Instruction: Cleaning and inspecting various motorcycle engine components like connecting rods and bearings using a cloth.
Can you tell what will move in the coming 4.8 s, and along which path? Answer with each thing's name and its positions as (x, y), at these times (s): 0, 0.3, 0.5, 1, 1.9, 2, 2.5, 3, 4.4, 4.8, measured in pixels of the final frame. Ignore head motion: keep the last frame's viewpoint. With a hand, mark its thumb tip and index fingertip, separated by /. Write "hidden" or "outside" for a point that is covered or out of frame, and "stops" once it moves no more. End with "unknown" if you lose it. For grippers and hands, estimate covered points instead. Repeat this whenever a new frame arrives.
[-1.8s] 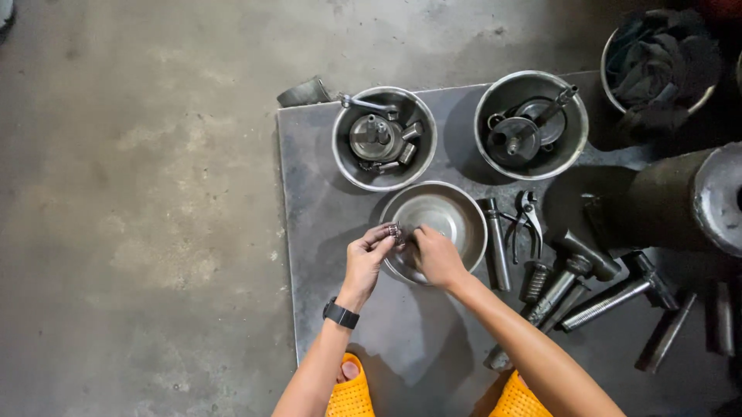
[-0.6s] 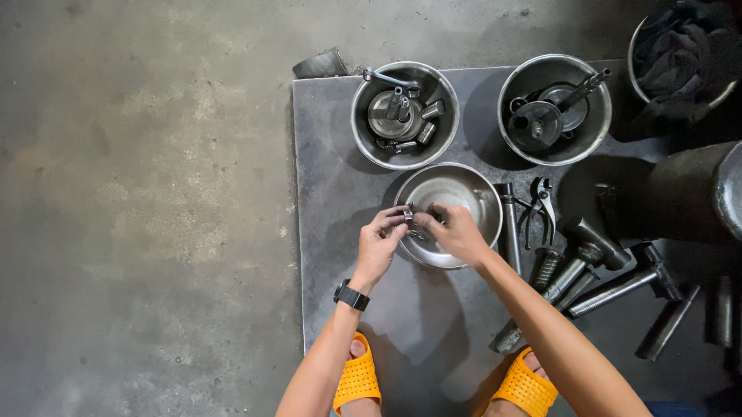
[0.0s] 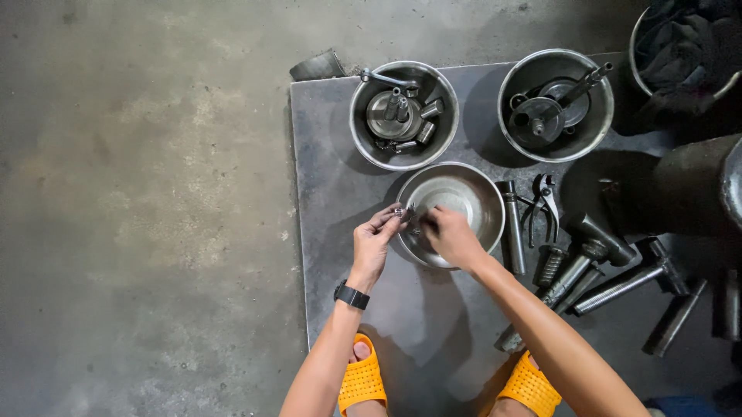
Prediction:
small metal needle bearing cage: (399, 212) (407, 215) (410, 216) (407, 216) (393, 213) (394, 217) (408, 224) (394, 212) (420, 228) (387, 213)
left hand: (399, 217)/(401, 212) (405, 224)/(407, 217) (409, 227)/(411, 222) (406, 223)/(409, 216) (393, 222)/(395, 215) (398, 224)/(397, 219) (410, 235)/(409, 227) (397, 218)/(397, 215) (424, 243)/(424, 231) (393, 222)/(391, 213)
right hand: (424, 227)/(426, 224) (415, 223)/(424, 225) (418, 223)/(428, 226) (422, 218)/(424, 208) (424, 233)/(423, 230) (422, 232)/(427, 227) (409, 231)/(412, 221) (425, 246)/(428, 234) (426, 235)/(432, 219) (419, 252)/(424, 240)

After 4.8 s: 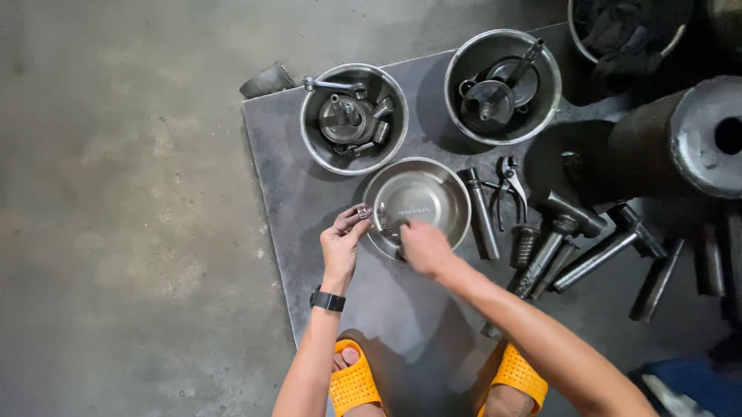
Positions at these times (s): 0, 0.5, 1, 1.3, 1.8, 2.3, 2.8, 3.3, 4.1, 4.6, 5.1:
small metal needle bearing cage: (363, 213) (376, 214) (389, 217) (386, 213) (388, 209) (384, 210) (381, 209) (381, 209) (383, 211) stops
metal slip-joint pliers: (510, 186) (510, 186) (510, 186) (503, 186) (509, 222) (408, 220) (408, 222) (408, 221) (409, 222) (409, 222) (416, 221)
left hand: (370, 221)/(367, 212) (383, 224)/(379, 213) (398, 229)/(394, 219) (391, 221)/(390, 212) (383, 209)/(389, 209) (385, 210)/(389, 211) (381, 210)/(385, 215) (380, 209)/(385, 217) (380, 206)/(382, 223) (383, 205)/(385, 216) (386, 206)/(387, 220)
right hand: (404, 246)/(408, 232) (398, 215)/(398, 212) (398, 216)/(405, 206) (493, 199)/(516, 179) (487, 221)/(498, 222) (415, 226)/(433, 227) (411, 228)/(431, 235) (412, 228)/(427, 230) (413, 228)/(425, 226) (414, 231)/(424, 225) (421, 231)/(428, 218)

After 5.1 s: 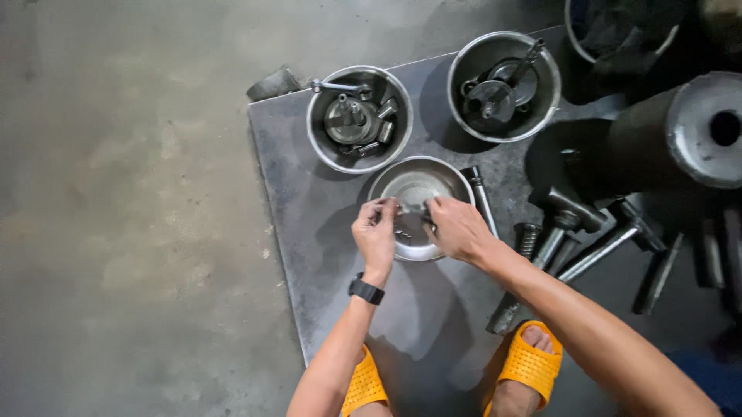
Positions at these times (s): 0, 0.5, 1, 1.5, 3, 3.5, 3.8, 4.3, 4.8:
small metal needle bearing cage: (395, 206) (385, 200) (367, 203) (385, 206) (383, 208) (381, 208) (377, 208) (388, 210) (383, 209)
metal slip-joint pliers: (424, 213) (530, 205) (521, 192) stops
left hand: (396, 198)/(396, 212) (389, 205)/(387, 204) (365, 211)/(367, 203) (384, 214)/(384, 207) (383, 217)/(382, 208) (381, 215)/(381, 207) (378, 215)/(377, 207) (390, 221)/(389, 212) (382, 217)/(383, 212)
right hand: (428, 224)/(435, 212) (470, 204)/(475, 187) (395, 225)/(393, 220) (405, 215)/(404, 208) (402, 212)/(402, 208) (404, 220)/(407, 216) (410, 236)/(416, 227) (395, 220)/(397, 208) (407, 229)/(412, 222)

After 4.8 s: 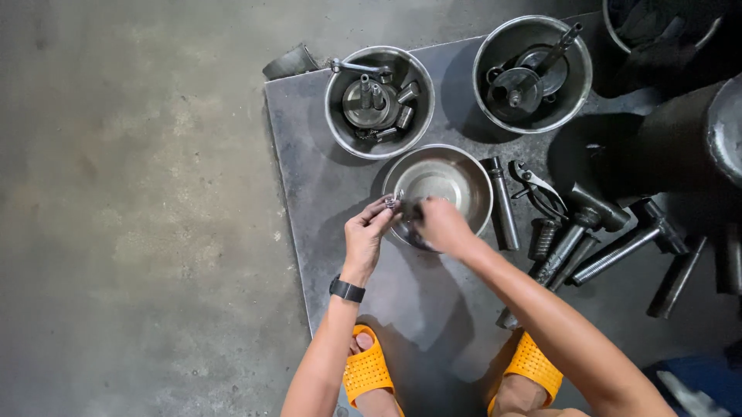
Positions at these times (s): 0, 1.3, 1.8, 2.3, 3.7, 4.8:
metal slip-joint pliers: (537, 188) (537, 188) (537, 188) (537, 188) (537, 205) (427, 212)
left hand: (391, 211)/(392, 206) (406, 218)/(404, 211) (408, 219)/(406, 212) (394, 211)/(391, 208) (403, 213)/(404, 205) (394, 203)/(399, 204)
right hand: (416, 223)/(421, 216) (401, 212)/(410, 202) (402, 212)/(408, 201) (422, 239)/(429, 227) (515, 191)/(521, 179) (426, 218)/(443, 223)

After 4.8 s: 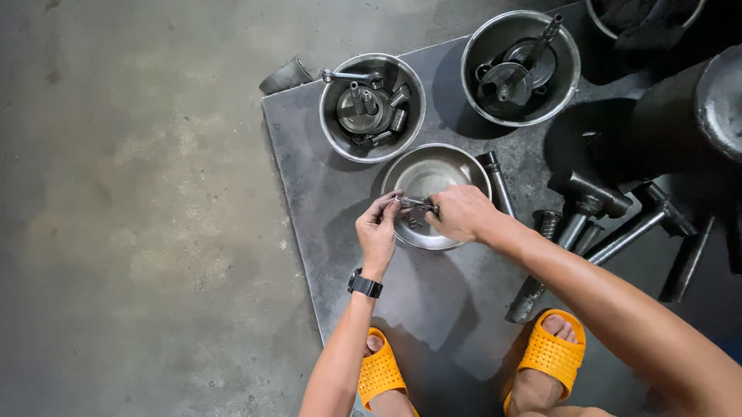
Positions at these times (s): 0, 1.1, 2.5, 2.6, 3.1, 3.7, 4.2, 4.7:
small metal needle bearing cage: (400, 202) (397, 200) (375, 197) (372, 200) (391, 201) (397, 203) (382, 206) (394, 205)
metal slip-joint pliers: (428, 206) (425, 210) (525, 175) stops
left hand: (396, 201)/(401, 201) (394, 195)/(398, 206) (377, 203)/(377, 205) (367, 202)/(373, 206) (394, 208)/(393, 198) (399, 214)/(400, 203) (385, 213)/(385, 206) (395, 214)/(395, 204)
right hand: (429, 214)/(446, 219) (428, 218)/(440, 218) (420, 232)/(426, 223) (417, 229)/(421, 223) (413, 202)/(413, 196) (402, 202)/(409, 197) (418, 234)/(418, 212) (405, 207)/(404, 201)

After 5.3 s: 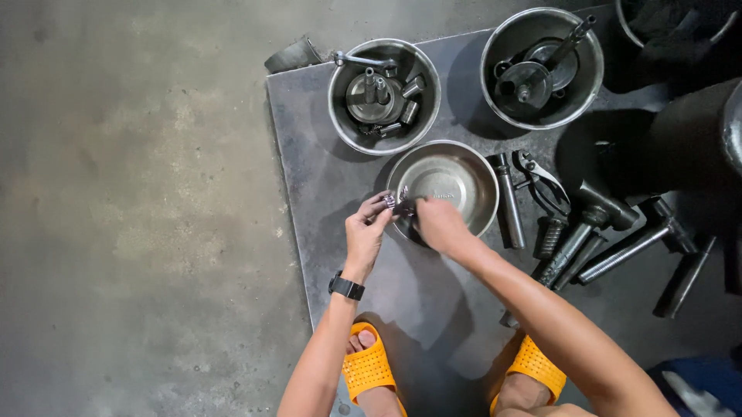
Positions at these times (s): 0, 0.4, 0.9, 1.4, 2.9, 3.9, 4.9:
metal slip-joint pliers: (539, 180) (539, 180) (539, 180) (539, 180) (539, 180) (537, 183) (421, 205)
right hand: (419, 219)/(424, 210) (414, 206)/(415, 199) (402, 210)/(406, 203) (417, 214)/(418, 213) (409, 205)/(410, 199) (531, 183)/(539, 179) (427, 214)/(441, 209)

